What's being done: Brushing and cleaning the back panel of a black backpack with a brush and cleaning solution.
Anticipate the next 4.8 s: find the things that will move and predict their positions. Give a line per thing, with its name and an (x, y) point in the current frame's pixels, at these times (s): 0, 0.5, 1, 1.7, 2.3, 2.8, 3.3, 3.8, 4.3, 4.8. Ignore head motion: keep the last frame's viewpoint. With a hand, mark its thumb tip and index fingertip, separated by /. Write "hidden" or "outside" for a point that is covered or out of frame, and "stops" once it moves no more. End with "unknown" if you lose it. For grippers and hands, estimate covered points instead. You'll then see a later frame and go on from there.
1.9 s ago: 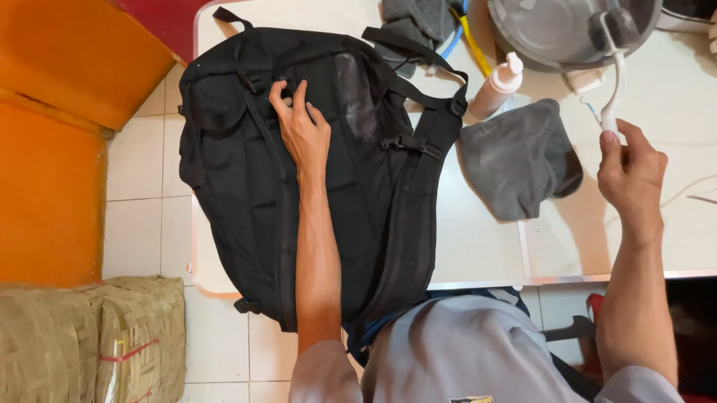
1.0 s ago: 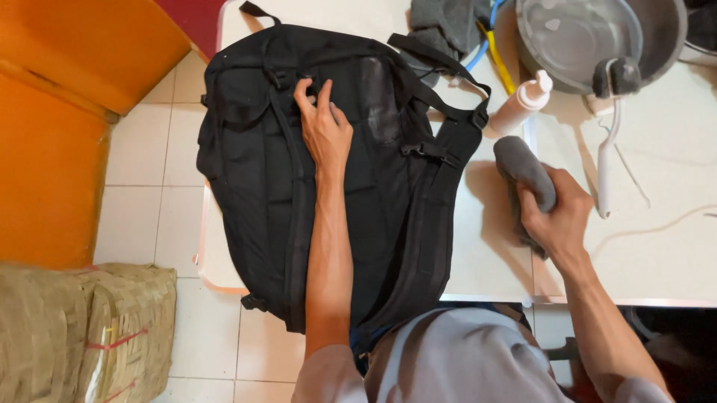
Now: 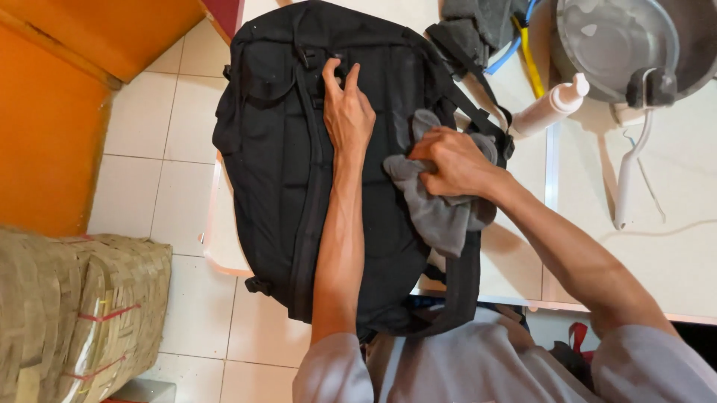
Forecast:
gray wiping cloth: (440, 185) (438, 72) (459, 61) (471, 26) (444, 93) (439, 105) (435, 108) (438, 92) (544, 77) (429, 133)
right hand: (431, 177)/(416, 168) (395, 94)/(382, 86) (438, 101)/(408, 85) (435, 55)/(408, 36) (431, 119)/(408, 117) (426, 153)/(413, 160) (426, 173)/(428, 181) (426, 159)/(418, 163) (593, 64)/(561, 39) (416, 178)/(404, 169)

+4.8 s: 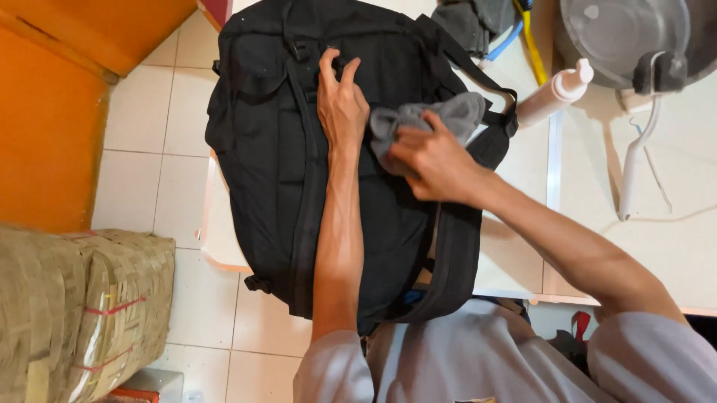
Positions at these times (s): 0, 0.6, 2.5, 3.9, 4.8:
gray wiping cloth: (426, 125) (560, 144) (541, 217) stops
white pump bottle: (553, 95) (553, 95) (553, 95) (418, 214) (403, 205)
left hand: (344, 83)/(358, 61) (344, 81)/(356, 61) (309, 97)/(302, 73) (326, 116)/(279, 67) (328, 120)/(281, 68)
right hand: (413, 172)/(400, 164) (601, 143)/(580, 130) (677, 104)/outside (423, 231)/(381, 204) (418, 215)/(377, 201)

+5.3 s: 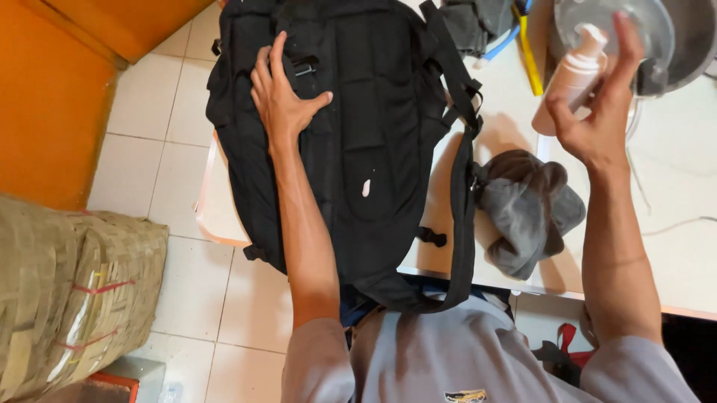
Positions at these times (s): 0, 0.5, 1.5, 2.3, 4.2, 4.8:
white long-handled brush: (639, 112) (639, 112) (654, 80) (406, 157) outside (642, 44)
white pump bottle: (570, 82) (587, 108) (577, 111) stops
left hand: (327, 95)/(285, 36) (324, 92)/(284, 33) (314, 89)/(276, 43) (315, 81)/(282, 47) stops
right hand: (558, 95)/(621, 16) (557, 113)/(653, 82) (647, 105)/(618, 141) (420, 173)/(390, 149) outside/(704, 23) (611, 85)/(615, 55)

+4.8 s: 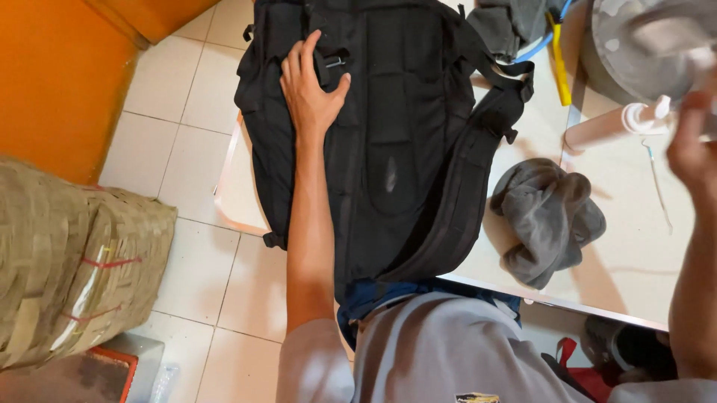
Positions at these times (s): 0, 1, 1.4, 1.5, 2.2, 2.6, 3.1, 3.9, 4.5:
white long-handled brush: (697, 62) (450, 174) (450, 149) (449, 129) (441, 156) (462, 162) (471, 128) (471, 135) (438, 125)
right hand: (659, 101)/(667, 71) (463, 170)/(434, 156) (459, 153)/(429, 139) (449, 150)/(424, 133) (443, 162)/(417, 146) (475, 163)/(448, 152) (474, 144)/(446, 130) (475, 142)/(445, 130) (433, 141)/(407, 126)

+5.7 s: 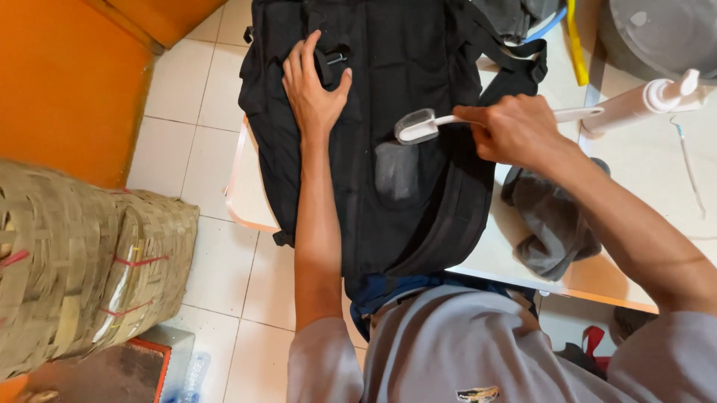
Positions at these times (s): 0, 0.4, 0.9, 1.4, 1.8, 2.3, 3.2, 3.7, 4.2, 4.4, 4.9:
white long-handled brush: (476, 118) (475, 118) (482, 117) (456, 129) (440, 127) (448, 159) (485, 118) (444, 153) (450, 154) (461, 147) (447, 129)
right hand: (477, 131)/(453, 113) (475, 131)/(449, 116) (483, 125)/(456, 109) (457, 140)/(432, 123) (442, 138)/(414, 126) (450, 163)/(422, 151) (481, 142)/(455, 126) (443, 161)/(409, 155) (454, 165)/(418, 153) (464, 151)/(430, 139) (449, 143)/(415, 127)

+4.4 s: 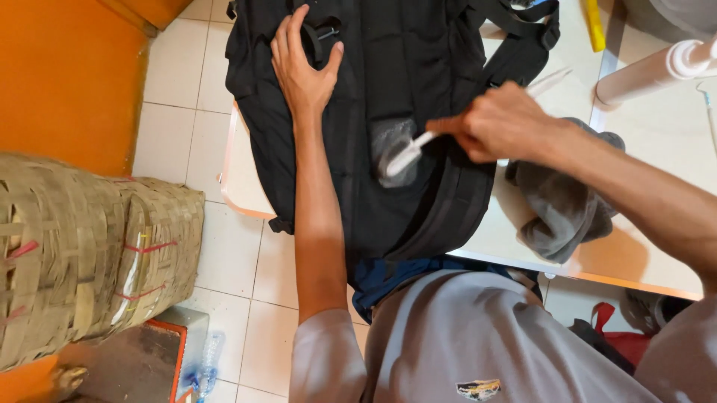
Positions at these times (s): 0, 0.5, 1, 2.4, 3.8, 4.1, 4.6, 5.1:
white long-handled brush: (462, 123) (446, 104) (437, 144) (451, 102) (471, 108) (476, 94) (457, 141) (441, 141)
right hand: (465, 128)/(428, 115) (448, 119)/(411, 103) (434, 148)/(405, 140) (450, 122)/(422, 105) (472, 119)/(445, 106) (479, 115)/(449, 101) (464, 140)/(433, 130) (443, 145)/(414, 136)

